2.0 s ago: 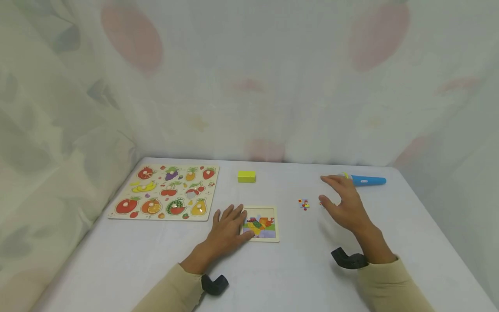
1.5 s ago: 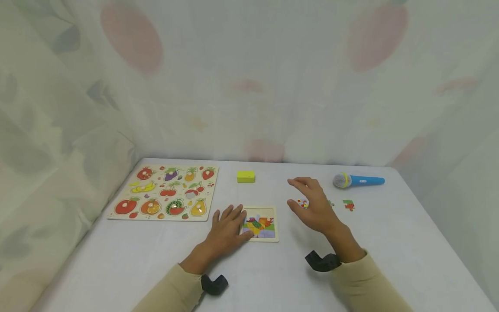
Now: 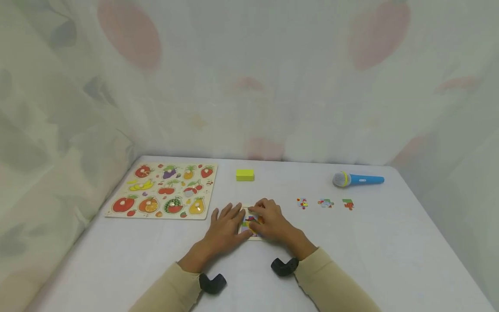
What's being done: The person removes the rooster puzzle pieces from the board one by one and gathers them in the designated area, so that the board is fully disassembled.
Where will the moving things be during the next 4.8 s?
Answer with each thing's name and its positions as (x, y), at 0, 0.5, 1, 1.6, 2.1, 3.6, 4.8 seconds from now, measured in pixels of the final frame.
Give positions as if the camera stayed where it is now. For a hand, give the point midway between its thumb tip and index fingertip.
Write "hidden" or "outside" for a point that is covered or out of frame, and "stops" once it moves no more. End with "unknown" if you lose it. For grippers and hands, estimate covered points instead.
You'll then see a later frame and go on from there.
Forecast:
purple, green and yellow jigsaw piece: (246, 222) (248, 221) (248, 221) (248, 221) (248, 221) (297, 205) (307, 220)
right hand: (243, 218) (244, 222) (247, 220) (245, 219) (242, 221) (294, 206) (304, 220)

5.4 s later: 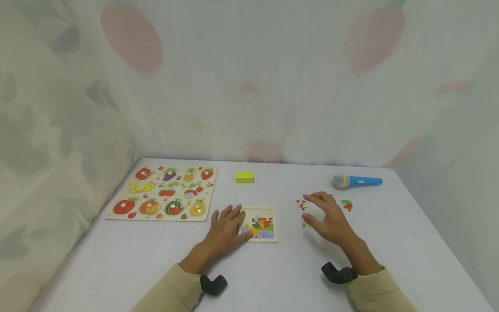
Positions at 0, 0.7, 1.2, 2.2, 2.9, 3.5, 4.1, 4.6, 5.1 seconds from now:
green and orange wing jigsaw piece: (258, 223) (258, 223) (258, 223) (258, 222) (257, 221) (257, 220) (274, 209) (301, 207) (325, 211)
right hand: (298, 208) (261, 207) (250, 218) (255, 220) (254, 220) (253, 217) (270, 209) (299, 206) (324, 209)

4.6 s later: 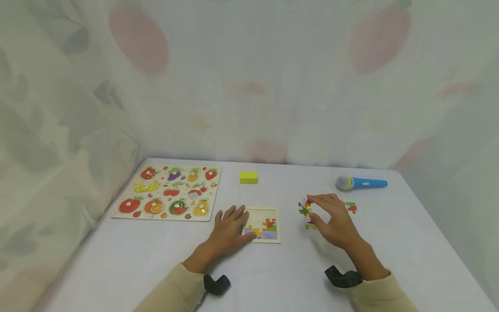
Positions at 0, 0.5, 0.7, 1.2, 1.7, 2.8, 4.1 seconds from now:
green and orange wing jigsaw piece: (305, 208) (329, 213) (333, 214) (335, 222) (334, 223) hidden (335, 224)
right hand: (303, 208) (328, 211) (333, 213) (335, 220) (335, 222) (307, 204) (262, 215)

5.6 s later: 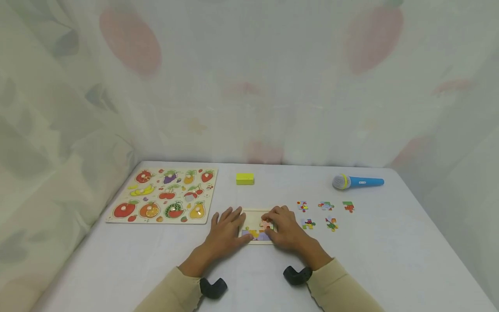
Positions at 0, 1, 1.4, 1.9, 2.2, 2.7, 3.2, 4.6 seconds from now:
orange and red jigsaw piece with green edge: (266, 224) (266, 224) (265, 224) (266, 224) (265, 220) (285, 210) (314, 210) (353, 224)
right hand: (258, 226) (259, 225) (260, 223) (259, 224) (260, 219) (281, 209) (313, 209) (354, 222)

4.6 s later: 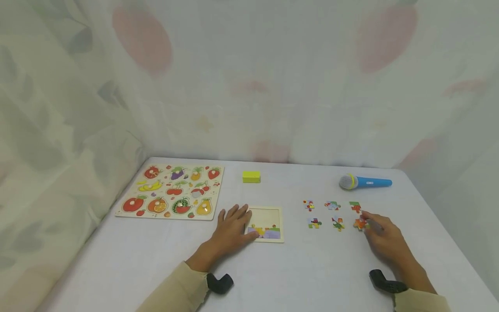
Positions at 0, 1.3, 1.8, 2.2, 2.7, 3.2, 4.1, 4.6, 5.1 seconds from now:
right hand: (361, 222) (335, 205) (306, 202) (280, 204) (259, 213) (254, 222) (251, 230) stops

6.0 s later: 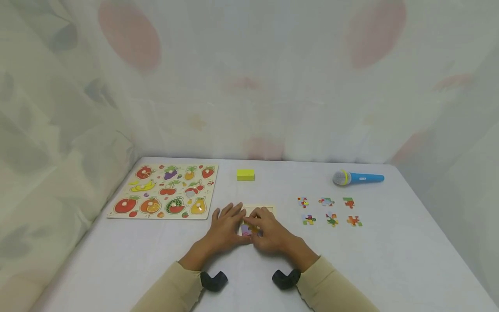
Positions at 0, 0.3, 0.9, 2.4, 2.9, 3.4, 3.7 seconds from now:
lavender corner jigsaw piece: (246, 231) (246, 230) (249, 226) (311, 239) (315, 246) stops
right hand: (242, 227) (241, 227) (245, 223) (310, 238) (314, 245) (312, 232) (295, 222)

